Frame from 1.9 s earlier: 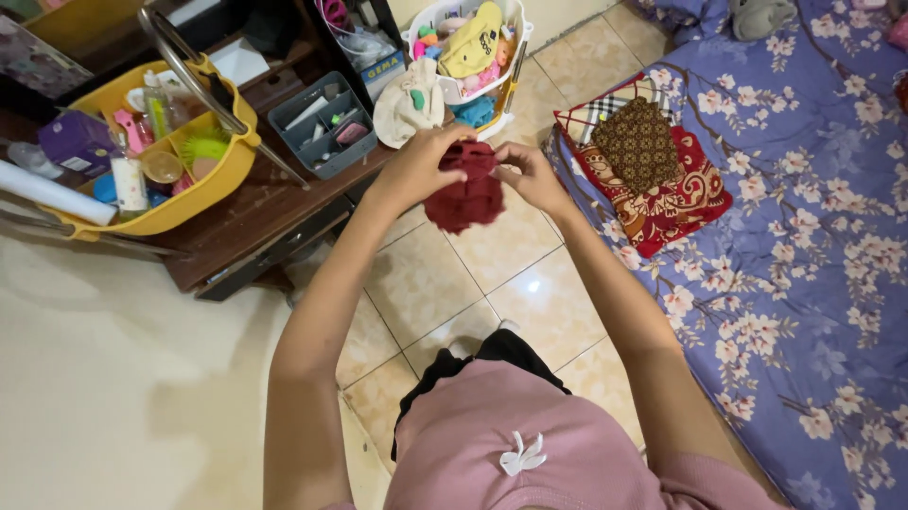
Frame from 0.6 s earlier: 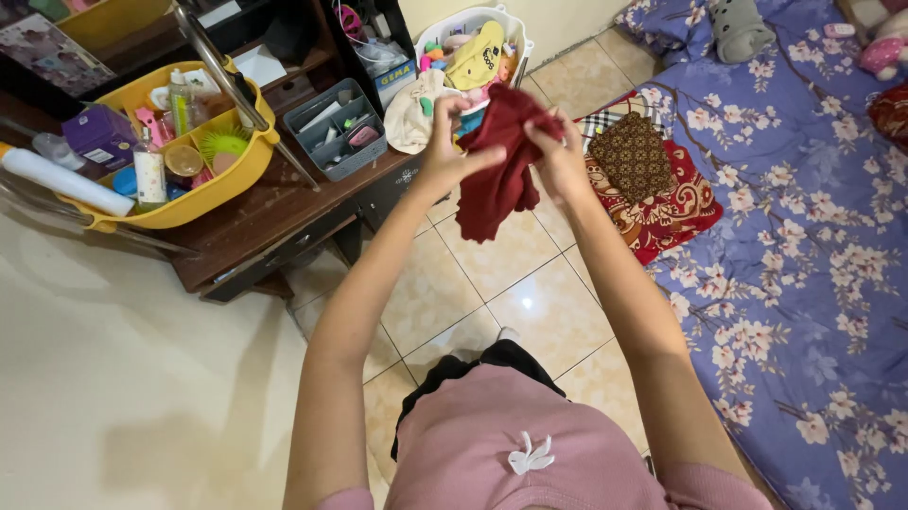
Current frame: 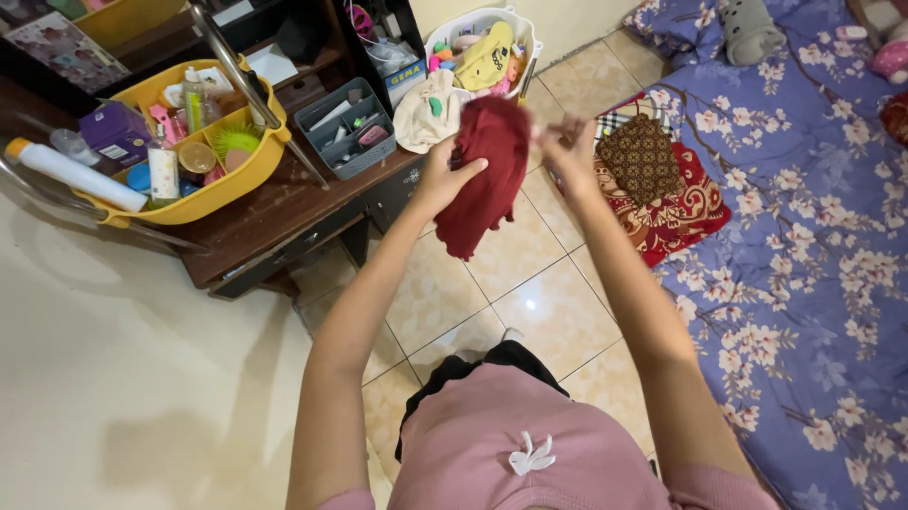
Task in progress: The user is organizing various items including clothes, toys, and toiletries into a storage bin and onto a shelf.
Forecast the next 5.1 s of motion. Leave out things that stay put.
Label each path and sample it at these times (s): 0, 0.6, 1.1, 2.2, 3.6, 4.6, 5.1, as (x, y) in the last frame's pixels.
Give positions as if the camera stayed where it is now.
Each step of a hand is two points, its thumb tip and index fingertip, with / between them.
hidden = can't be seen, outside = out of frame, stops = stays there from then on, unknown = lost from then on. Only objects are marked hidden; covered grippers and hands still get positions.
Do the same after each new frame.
dark red cloth: (482, 173) (453, 204) (448, 95) outside (383, 44) stops
cream hat with green patch: (427, 112) (427, 112) (427, 112) (427, 112) (434, 103) outside outside
left hand: (486, 162)/(480, 137) (462, 193)/(457, 128) (427, 108)/(434, 120) (370, 10)/outside (420, 102)/(418, 81) outside outside
right hand: (531, 136)/(558, 121) (468, 213)/(457, 170) (461, 123)/(458, 90) (395, 9)/outside (448, 110)/(458, 89) outside outside

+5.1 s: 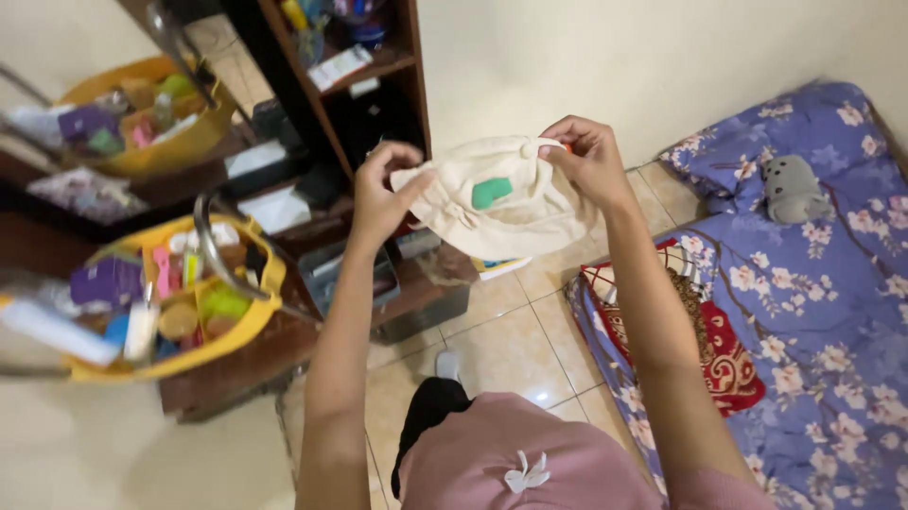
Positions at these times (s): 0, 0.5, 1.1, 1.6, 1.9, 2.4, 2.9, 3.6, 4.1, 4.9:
cream hat with green patch: (497, 198) (489, 286) (331, 406) (287, 470) (354, 356) (454, 214) (437, 202) (415, 176) (418, 176) (467, 167)
left hand: (429, 169)/(416, 170) (458, 243)/(445, 236) (278, 406)/(264, 409) (219, 465)/(219, 463) (303, 372)/(278, 352) (436, 264)/(430, 228) (443, 262)/(420, 220) (445, 254)/(436, 213) (446, 257)/(438, 214) (537, 212)/(534, 173)
right hand: (541, 148)/(543, 141) (477, 227)/(475, 212) (344, 321)/(359, 311) (312, 406)/(324, 385) (385, 282)/(391, 276) (474, 162)/(478, 152) (434, 168)/(421, 158) (434, 219)/(429, 189) (435, 221)/(428, 198) (574, 180)/(571, 167)

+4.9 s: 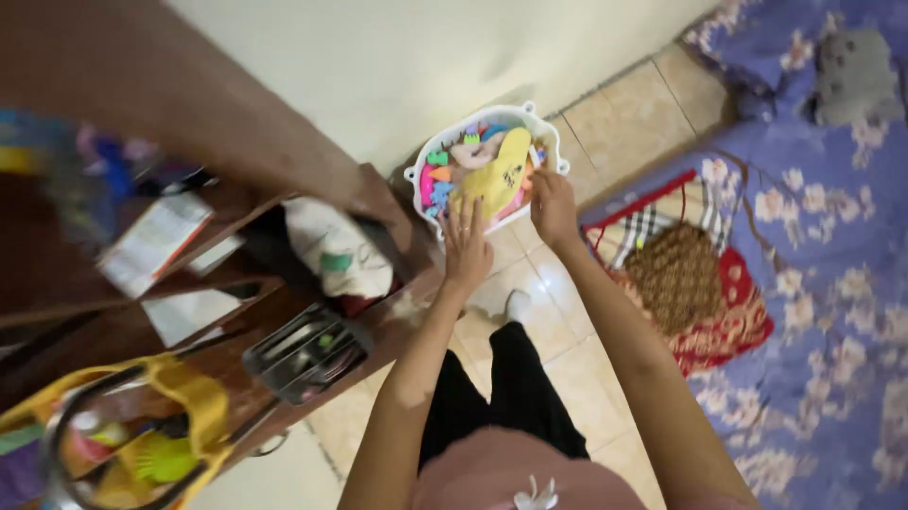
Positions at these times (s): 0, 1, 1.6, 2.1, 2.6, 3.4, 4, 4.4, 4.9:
yellow baseball cap: (495, 178) (515, 203) (502, 157) (485, 166) (487, 244) (336, 256) (325, 245) stops
left hand: (488, 239)/(478, 193) (499, 230)/(488, 205) (474, 189)/(446, 152) (477, 202)/(460, 175) (490, 282)/(461, 250) (337, 281)/(273, 270) (349, 291)/(290, 266) (355, 283)/(291, 264) (355, 316)/(298, 283)
right hand: (534, 191)/(529, 176) (541, 177)/(533, 169) (554, 161)/(562, 162) (546, 193)/(559, 150) (514, 198)/(517, 141) (364, 269)/(357, 237) (354, 279)/(358, 242) (353, 290)/(345, 255) (371, 284)/(354, 238)

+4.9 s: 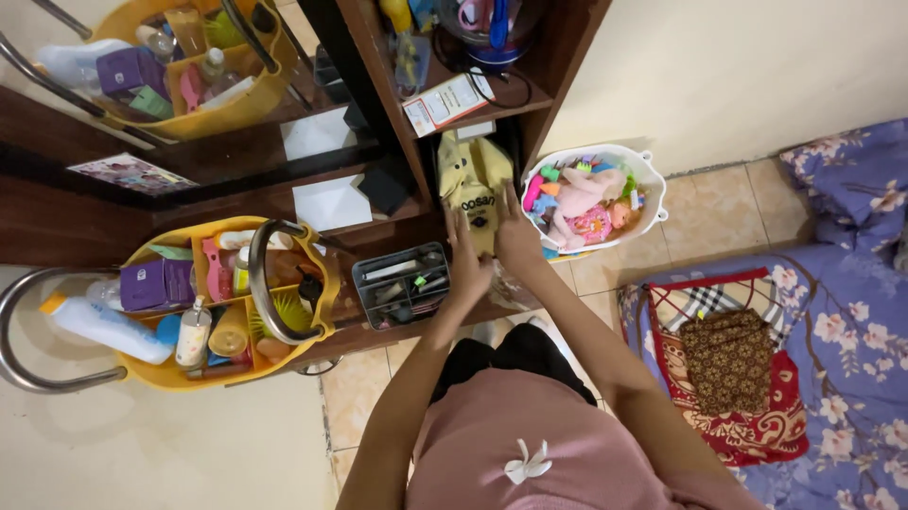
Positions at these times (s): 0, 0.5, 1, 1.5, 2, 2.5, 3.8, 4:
yellow baseball cap: (474, 181) (473, 179) (471, 172) (512, 209) stops
pink plush toy: (585, 194) (585, 194) (585, 194) (585, 194) (585, 194) (591, 195) (617, 202) (621, 207)
left hand: (485, 252)/(454, 205) (494, 253)/(465, 207) (492, 204)/(467, 175) (614, 212)/(614, 196) (624, 222)/(612, 187) (616, 161)/(618, 137) (587, 171)/(588, 158) (588, 172)/(587, 160)
right hand: (503, 232)/(503, 187) (501, 237)/(493, 197) (498, 237)/(488, 211) (648, 195)/(654, 168) (698, 178)/(703, 157) (654, 168)/(643, 149) (705, 163)/(692, 148) (710, 167)/(693, 149)

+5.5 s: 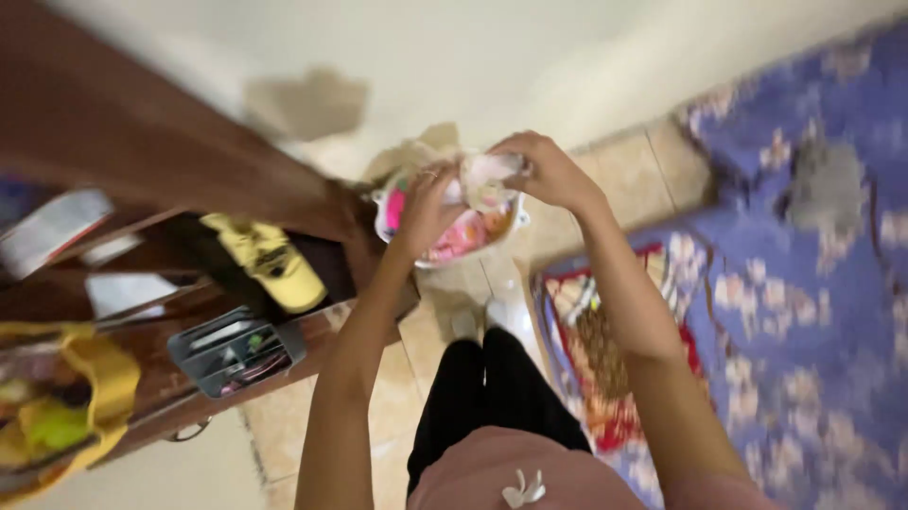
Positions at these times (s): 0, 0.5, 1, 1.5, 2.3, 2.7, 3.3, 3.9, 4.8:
pink plush toy: (482, 177) (417, 191) (364, 275) (337, 239) (344, 151) (350, 149) (357, 162) (357, 167) (336, 177)
left hand: (465, 209)/(457, 162) (397, 263)/(369, 233) (341, 425)/(300, 417) (325, 379)/(249, 352) (328, 276)/(301, 240) (360, 265)/(328, 227) (330, 281)/(320, 259) (325, 281)/(323, 276) (296, 247)/(244, 218)
right hand: (506, 185)/(491, 157) (431, 269)/(415, 215) (387, 437)/(344, 384) (333, 354)/(305, 319) (295, 191)/(285, 150) (291, 210)/(264, 188) (322, 207)/(296, 184) (357, 254)/(350, 241) (323, 224)/(306, 203)

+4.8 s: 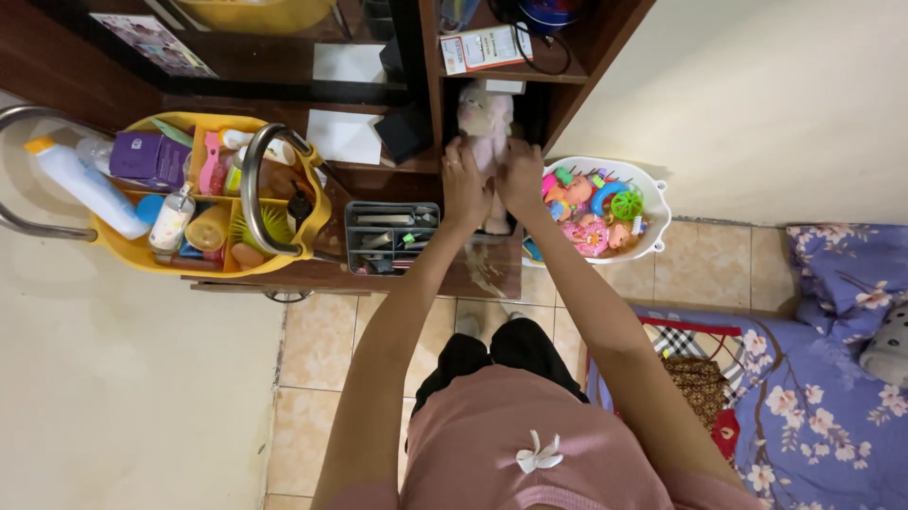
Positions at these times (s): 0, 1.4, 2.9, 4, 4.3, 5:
pink plush toy: (485, 139) (454, 176) (486, 168) (502, 114) (499, 113) (499, 129)
left hand: (489, 179)/(468, 135) (442, 213)/(445, 201) (480, 197)/(486, 156) (488, 153)/(483, 128) (486, 147)/(487, 122) (484, 199)/(479, 164)
right hand: (503, 171)/(501, 147) (493, 212)/(492, 192) (519, 175)/(518, 162) (495, 167)/(494, 124) (491, 162)/(491, 126) (490, 181)/(496, 141)

